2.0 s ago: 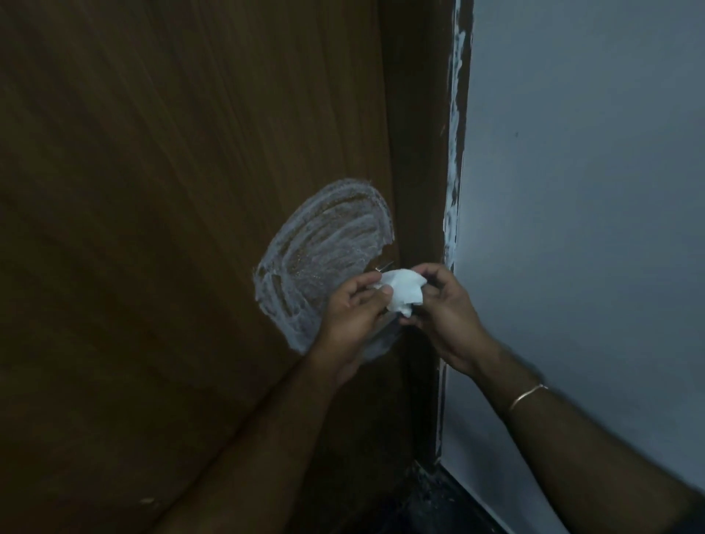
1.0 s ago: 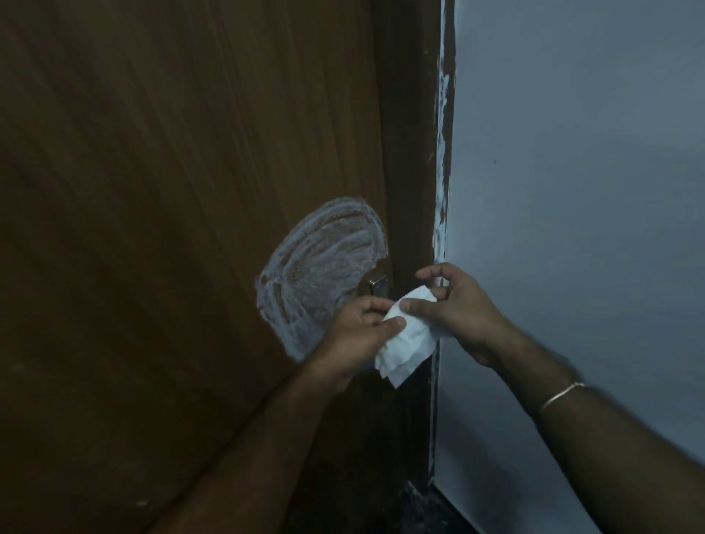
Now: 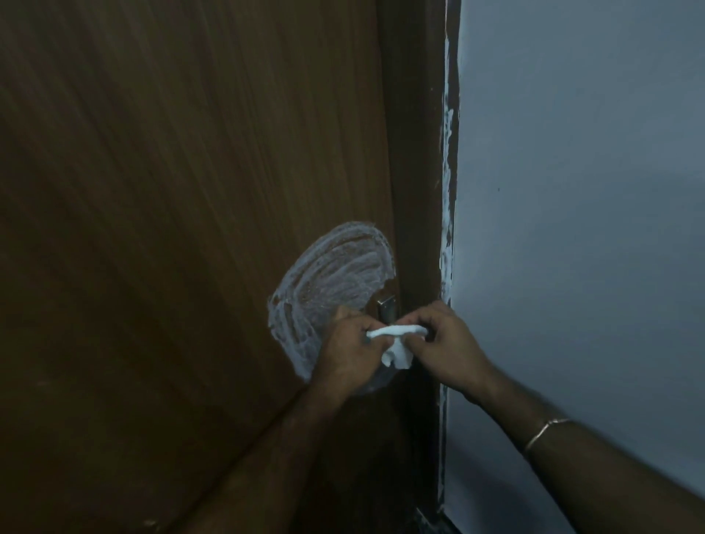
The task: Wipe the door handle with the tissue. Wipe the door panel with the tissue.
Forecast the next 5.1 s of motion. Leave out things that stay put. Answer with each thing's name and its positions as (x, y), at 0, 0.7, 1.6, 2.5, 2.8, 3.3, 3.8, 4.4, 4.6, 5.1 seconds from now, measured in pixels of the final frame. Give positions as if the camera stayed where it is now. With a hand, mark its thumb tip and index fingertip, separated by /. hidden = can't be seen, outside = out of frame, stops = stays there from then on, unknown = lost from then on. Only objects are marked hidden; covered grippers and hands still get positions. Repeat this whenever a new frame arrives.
white tissue: (398, 340) (400, 282) (380, 286) (383, 275) (384, 275) (387, 278) (382, 250) (384, 271) (378, 243) (381, 266)
left hand: (386, 330)/(384, 324) (387, 358)/(393, 348) (383, 359)/(385, 358) (377, 357)/(383, 358) (376, 355)/(381, 359) (381, 354)/(388, 358) (380, 355)/(387, 360) (380, 355)/(385, 359) (380, 357)/(388, 360) (385, 355)/(389, 349)
right hand: (402, 331)/(399, 325) (402, 283)/(406, 283) (386, 289)/(382, 282) (389, 283)/(384, 275) (387, 282)/(387, 268) (393, 281)/(390, 269) (389, 257)/(385, 248) (391, 273)/(385, 268) (383, 248)/(379, 242) (388, 269)/(382, 266)

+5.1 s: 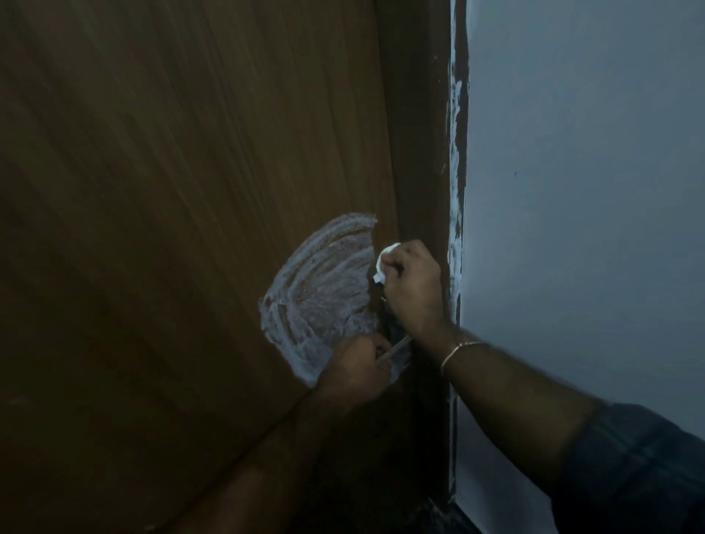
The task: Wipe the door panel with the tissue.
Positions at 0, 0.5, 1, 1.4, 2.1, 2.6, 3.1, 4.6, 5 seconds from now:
white tissue: (383, 261) (381, 226) (381, 228) (364, 206) (350, 206) (331, 215) (310, 225) (365, 228) (295, 227)
left hand: (389, 356)/(394, 349) (371, 303)/(355, 254) (333, 275)/(296, 210) (309, 272)/(296, 213) (285, 275)/(283, 218) (292, 276)/(274, 227) (280, 285)/(271, 225) (278, 282)/(270, 225) (265, 283)/(260, 222)
right hand: (391, 264)/(385, 260) (387, 236)/(383, 225) (383, 243)/(376, 229) (358, 222)/(359, 208) (355, 219)/(347, 210) (337, 228)/(329, 221) (319, 241)/(309, 233) (367, 242)/(358, 230) (310, 237)/(298, 228)

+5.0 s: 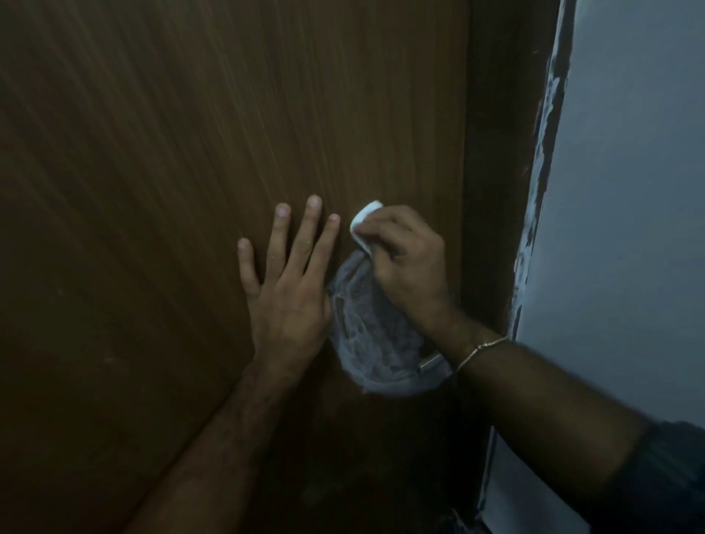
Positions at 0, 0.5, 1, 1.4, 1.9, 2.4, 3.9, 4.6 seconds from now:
white tissue: (362, 222) (402, 256) (426, 264) (384, 235) (380, 249) (378, 246) (421, 248) (436, 276)
left hand: (329, 275)/(330, 214) (340, 267)/(327, 218) (311, 275)/(324, 215) (320, 275)/(325, 214) (324, 274)/(328, 214) (330, 270)/(326, 220) (305, 275)/(320, 220) (302, 274)/(319, 221)
right hand: (376, 234)/(366, 223) (410, 266)/(403, 256) (432, 271)/(425, 262) (392, 245)/(385, 234) (386, 257)/(380, 248) (383, 261)/(375, 248) (425, 258)/(418, 250) (445, 280)/(436, 275)

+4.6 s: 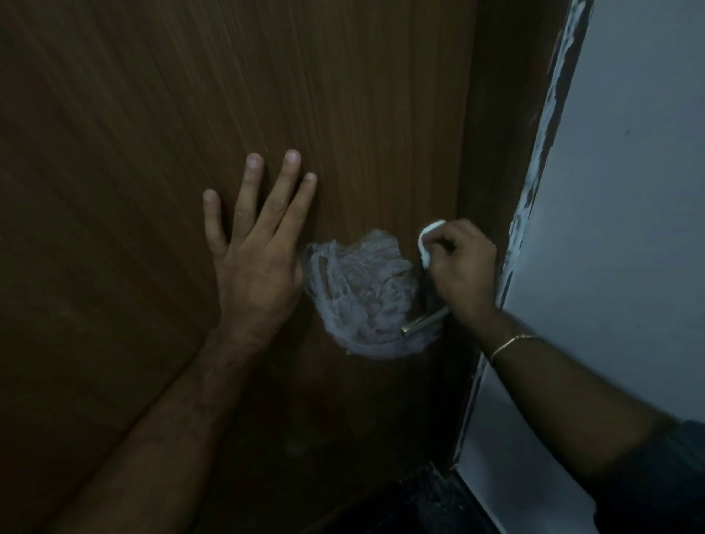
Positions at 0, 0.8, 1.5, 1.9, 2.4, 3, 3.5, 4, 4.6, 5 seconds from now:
white tissue: (427, 239) (428, 266) (325, 231) (308, 267) (314, 257) (400, 238) (388, 242) (313, 263) (310, 271) (313, 276)
left hand: (282, 229)/(300, 169) (282, 233)/(300, 168) (293, 231)/(302, 172) (291, 235)/(301, 176) (292, 234)/(303, 175) (279, 234)/(302, 177) (280, 235)/(301, 178) (298, 234)/(304, 181) (290, 237)/(303, 179) (291, 260)/(303, 201)
right hand: (436, 243)/(427, 237) (435, 267)/(426, 262) (340, 250)/(330, 236) (323, 284)/(312, 275) (327, 265)/(320, 254) (409, 242)/(407, 230) (396, 242)/(393, 231) (319, 286)/(315, 263) (321, 282)/(310, 270) (324, 293)/(314, 278)

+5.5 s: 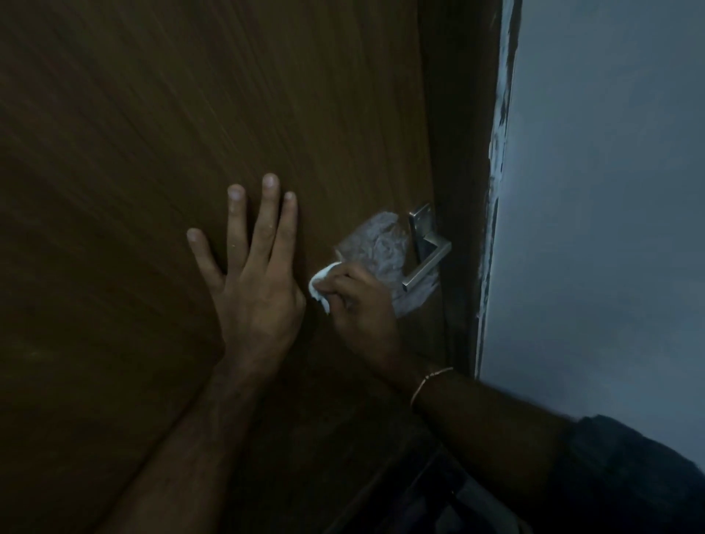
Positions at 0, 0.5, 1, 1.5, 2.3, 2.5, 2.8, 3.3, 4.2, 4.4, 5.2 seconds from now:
white tissue: (321, 282) (349, 225) (345, 260) (390, 289) (388, 284) (392, 275) (393, 269) (382, 284) (397, 278) (404, 283) (400, 296)
left hand: (281, 257)/(281, 189) (281, 291)/(286, 205) (294, 278)/(297, 217) (359, 278)/(351, 260) (369, 279)/(377, 285) (359, 274)/(371, 278) (343, 263)/(356, 260) (359, 275)/(370, 270) (365, 288)/(385, 268) (390, 268)/(386, 256) (380, 272)/(393, 276)
right hand: (333, 287)/(322, 280) (356, 228)/(349, 218) (353, 255)/(345, 238) (405, 277)/(396, 255) (380, 308)/(393, 263) (409, 277)/(415, 254) (433, 271)/(433, 250) (386, 330)/(385, 255) (432, 267)/(440, 249) (423, 249)/(430, 245) (421, 290)/(414, 292)

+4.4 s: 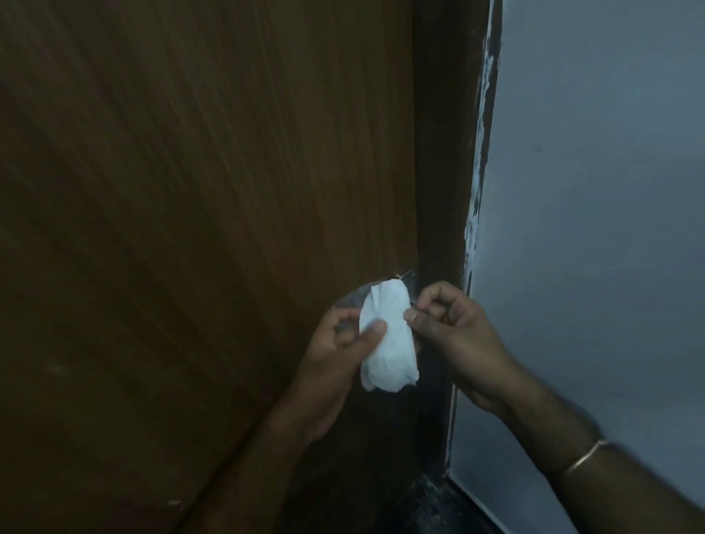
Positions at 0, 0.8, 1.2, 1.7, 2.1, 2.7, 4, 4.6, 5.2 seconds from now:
white tissue: (389, 336) (384, 348) (377, 347) (377, 327) (408, 270) (369, 285) (332, 305) (317, 336) (321, 351)
left hand: (379, 322)/(375, 311) (369, 324)/(380, 329) (385, 349)/(390, 333) (371, 323)/(366, 306) (338, 312)/(338, 283) (306, 317)/(326, 267) (316, 315)/(322, 266) (316, 309)/(320, 266) (299, 310)/(320, 264)
right hand: (407, 308)/(413, 306) (403, 344)/(397, 345) (397, 350)/(390, 332) (386, 323)/(387, 309) (414, 271)/(420, 265) (375, 279)/(382, 269) (335, 305)/(335, 297) (321, 337)/(317, 332) (324, 348)/(327, 340)

